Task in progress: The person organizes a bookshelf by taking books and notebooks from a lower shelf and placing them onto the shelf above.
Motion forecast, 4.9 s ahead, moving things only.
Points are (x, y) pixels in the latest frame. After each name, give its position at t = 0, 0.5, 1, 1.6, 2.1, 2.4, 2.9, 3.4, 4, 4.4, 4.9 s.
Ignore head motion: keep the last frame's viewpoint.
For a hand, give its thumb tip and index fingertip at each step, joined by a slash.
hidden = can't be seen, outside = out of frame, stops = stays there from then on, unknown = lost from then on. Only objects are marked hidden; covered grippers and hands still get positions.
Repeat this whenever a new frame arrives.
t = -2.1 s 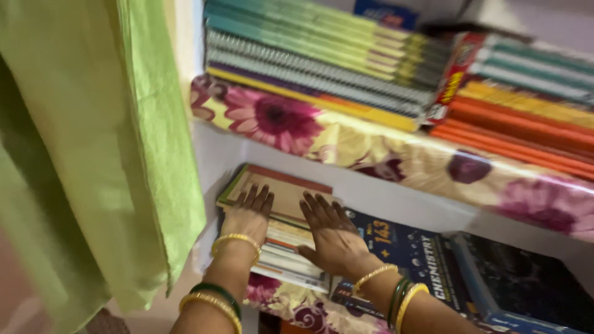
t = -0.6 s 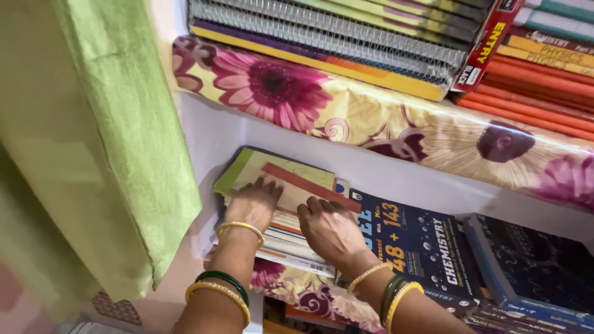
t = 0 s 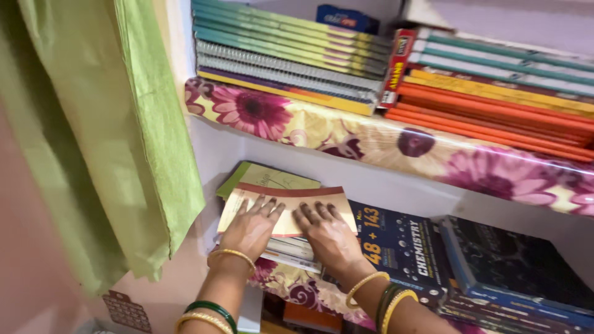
cream book with red border: (288, 211) (321, 253) outside hidden outside outside outside outside outside outside outside
left hand: (265, 224)/(280, 202) (274, 261)/(292, 225) (488, 291)/(506, 223) outside outside outside outside outside outside outside outside
right hand: (313, 229)/(299, 209) (356, 284)/(331, 243) outside outside outside outside outside outside outside outside outside

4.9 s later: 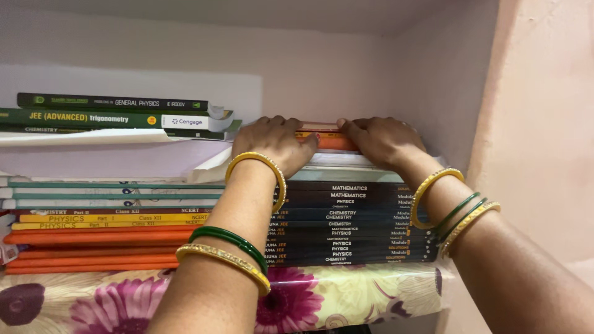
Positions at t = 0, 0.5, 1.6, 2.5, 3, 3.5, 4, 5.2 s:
left hand: (312, 138)/(295, 120) (312, 143)/(294, 121) (151, 278)/(156, 215) outside outside outside outside outside
right hand: (343, 121)/(350, 130) (352, 130)/(369, 113) (131, 305)/(177, 206) outside outside outside outside outside

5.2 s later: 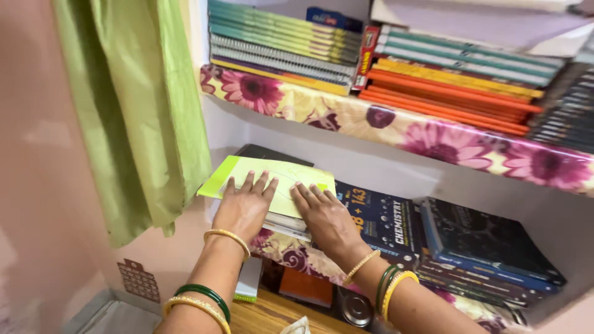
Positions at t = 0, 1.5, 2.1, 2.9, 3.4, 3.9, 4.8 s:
light green Flamingo book: (271, 186) outside outside outside outside outside outside
left hand: (258, 200)/(272, 178) outside outside outside outside/(579, 42) outside outside
right hand: (311, 212)/(296, 186) outside outside outside outside outside outside

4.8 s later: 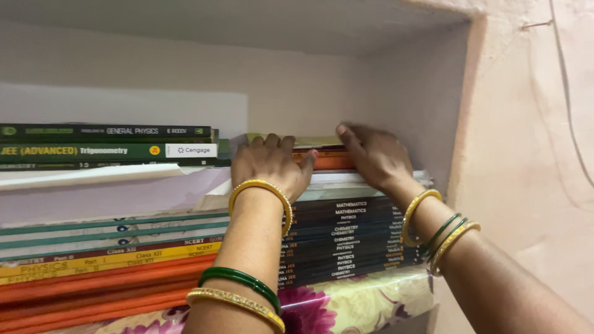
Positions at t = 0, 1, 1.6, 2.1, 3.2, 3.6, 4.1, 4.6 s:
light green Flamingo book: (311, 143) (339, 134) stops
left hand: (313, 154)/(287, 140) (315, 207)/(292, 163) (294, 274)/(268, 219) outside/(144, 282) outside outside outside outside
right hand: (344, 127)/(349, 136) (350, 204)/(377, 161) (322, 244)/(360, 194) outside/(259, 239) outside outside outside outside

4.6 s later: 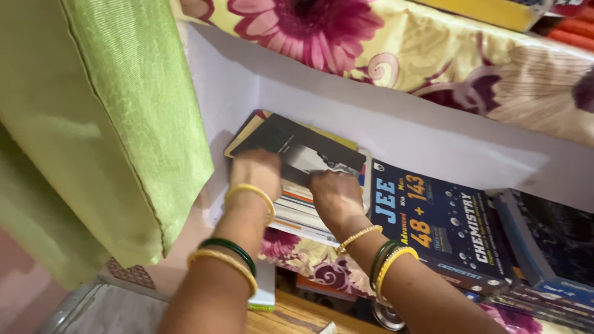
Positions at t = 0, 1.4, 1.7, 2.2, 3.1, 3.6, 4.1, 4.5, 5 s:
left hand: (267, 171)/(268, 171) (148, 258)/(164, 219) unknown
right hand: (324, 188)/(322, 188) outside unknown

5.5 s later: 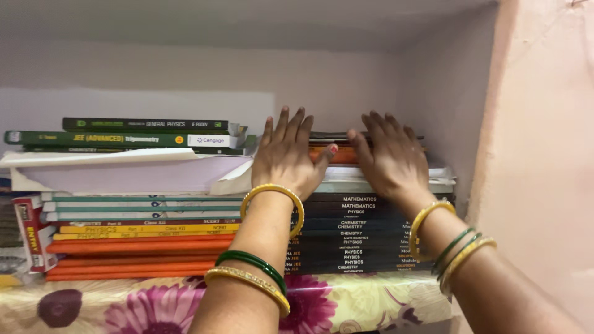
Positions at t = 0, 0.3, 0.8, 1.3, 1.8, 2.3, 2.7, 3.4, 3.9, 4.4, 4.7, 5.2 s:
left hand: (334, 147)/(311, 112) (329, 172)/(298, 132) (297, 300)/(271, 236) outside/(122, 314) outside outside outside outside outside outside outside outside
right hand: (351, 134)/(368, 114) (353, 157)/(376, 127) (349, 241)/(379, 163) outside/(177, 253) outside outside outside outside outside outside outside outside

